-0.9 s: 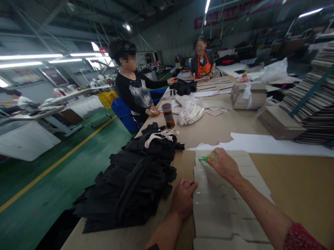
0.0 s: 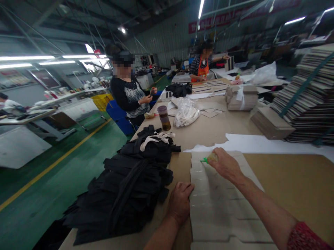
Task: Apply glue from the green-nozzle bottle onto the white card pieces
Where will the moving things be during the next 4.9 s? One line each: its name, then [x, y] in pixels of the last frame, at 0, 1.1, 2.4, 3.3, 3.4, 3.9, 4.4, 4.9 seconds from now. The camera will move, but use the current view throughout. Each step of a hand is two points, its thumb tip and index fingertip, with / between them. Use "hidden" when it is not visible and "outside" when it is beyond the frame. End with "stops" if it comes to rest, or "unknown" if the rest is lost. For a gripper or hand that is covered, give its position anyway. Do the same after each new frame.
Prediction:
glue bottle with green nozzle: [212, 159] [232, 157] [252, 156] [257, 157] [250, 158] [257, 151] [242, 150] [234, 149]
right hand: [212, 158]/[215, 156] [228, 156]/[233, 156] [248, 156]/[253, 156] [252, 157]/[257, 157] [248, 158]/[252, 158] [252, 151]/[258, 152] [241, 150]/[244, 150] [230, 149]/[234, 148]

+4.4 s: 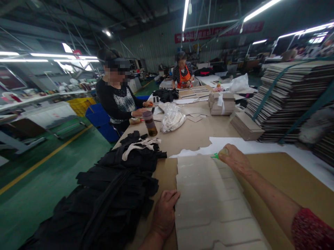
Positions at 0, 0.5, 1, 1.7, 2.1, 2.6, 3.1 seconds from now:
glue bottle with green nozzle: [223, 153] [216, 153] [202, 154] [188, 154] [187, 155] [214, 157] [213, 154]
right hand: [222, 154]/[225, 153] [213, 153]/[216, 152] [202, 154]/[205, 152] [188, 155]/[190, 152] [186, 156]/[189, 153] [212, 155]/[215, 154] [209, 155]/[213, 154]

